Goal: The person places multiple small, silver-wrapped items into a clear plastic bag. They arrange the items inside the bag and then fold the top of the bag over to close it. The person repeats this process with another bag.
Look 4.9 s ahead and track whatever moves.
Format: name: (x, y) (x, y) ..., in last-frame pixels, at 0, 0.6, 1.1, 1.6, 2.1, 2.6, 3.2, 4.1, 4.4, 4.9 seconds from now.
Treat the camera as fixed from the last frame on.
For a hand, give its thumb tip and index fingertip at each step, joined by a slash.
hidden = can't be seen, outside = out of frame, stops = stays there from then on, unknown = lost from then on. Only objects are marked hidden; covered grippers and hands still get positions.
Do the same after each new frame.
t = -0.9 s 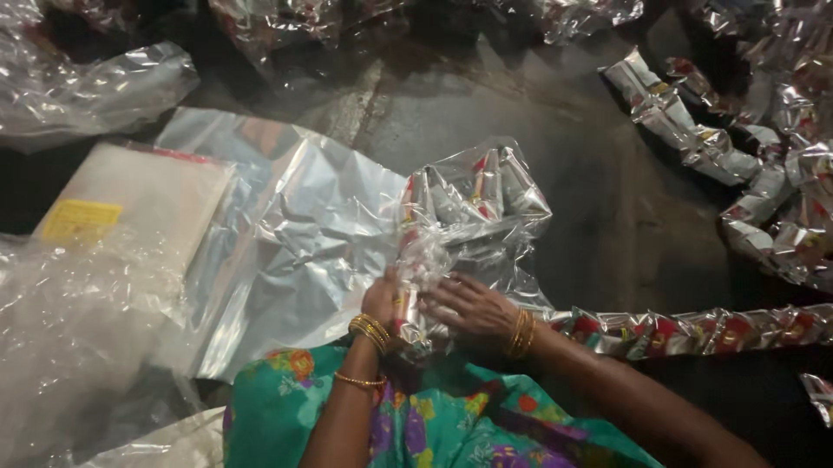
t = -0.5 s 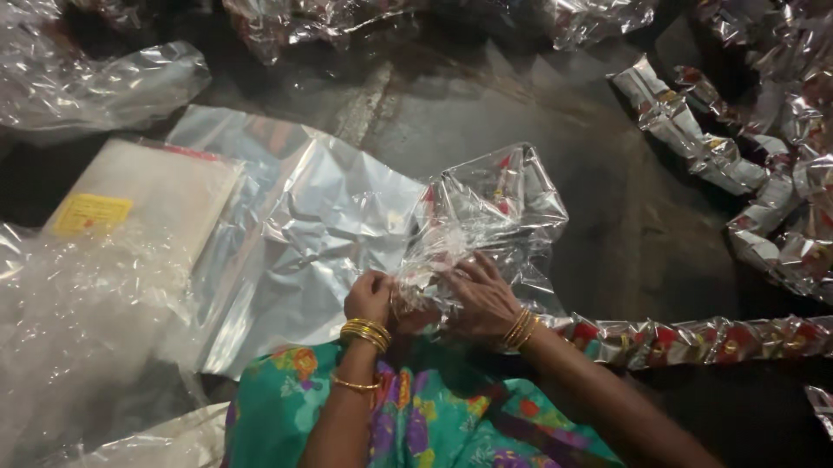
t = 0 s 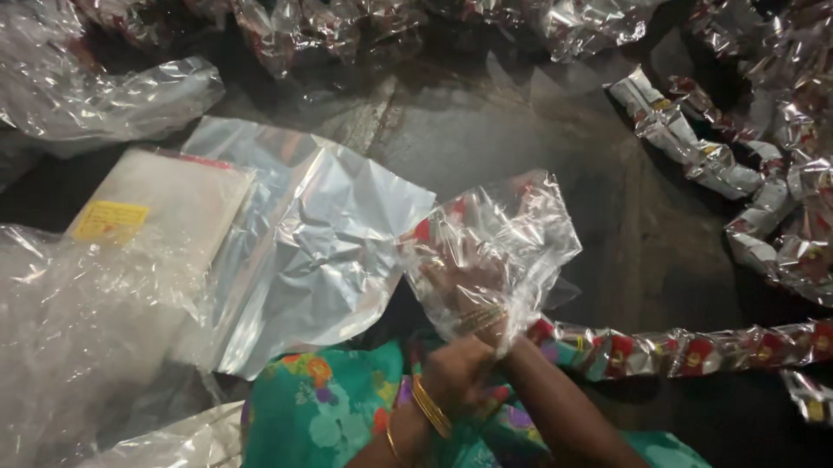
clear plastic bag: (492, 257) (503, 261) (530, 315) (507, 244) (477, 204) (479, 193) (489, 216) (475, 210) (472, 212) (504, 239)
strip of silver and red packets: (566, 348) (567, 321) (621, 364) (582, 317) (489, 302) (503, 313) (508, 326) (506, 250) (503, 245) (480, 287)
left hand: (491, 365)/(483, 352) (471, 326)/(467, 313) (513, 309)/(514, 288) (487, 261)/(489, 246) (423, 220)/(427, 193) (438, 217)/(435, 188) (478, 283)/(478, 238) (475, 315)/(468, 287) (481, 330)/(478, 327) (520, 392)/(537, 398)
right hand: (421, 292)/(438, 254) (438, 264)/(439, 239) (468, 339)/(472, 313) (456, 286)/(455, 263) (508, 311)/(520, 309) (501, 256)/(500, 228) (552, 376)/(542, 319) (537, 291)/(541, 289) (543, 288)/(546, 286) (555, 276)/(550, 266)

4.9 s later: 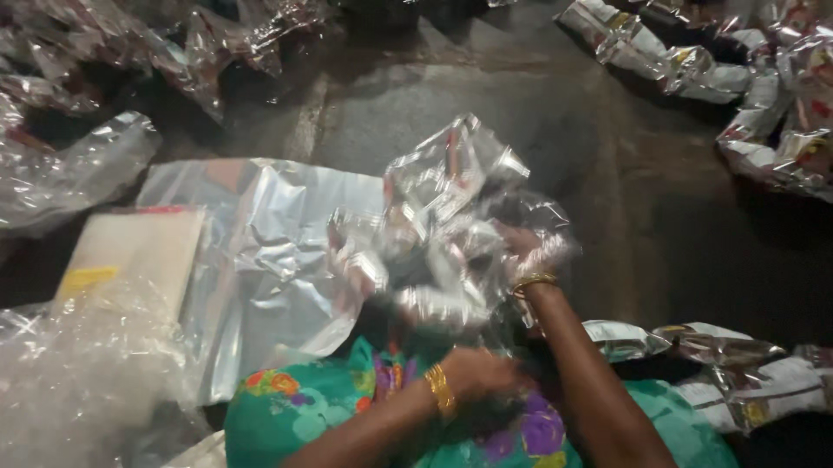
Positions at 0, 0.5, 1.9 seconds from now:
clear plastic bag: (449, 214) (419, 253) (383, 256)
strip of silver and red packets: (436, 266) (363, 284) (358, 263)
left hand: (484, 362)/(501, 365) (471, 268)/(465, 239) (477, 202)/(483, 203)
right hand: (515, 238)/(512, 229) (489, 298)/(495, 249) (479, 309)/(485, 293)

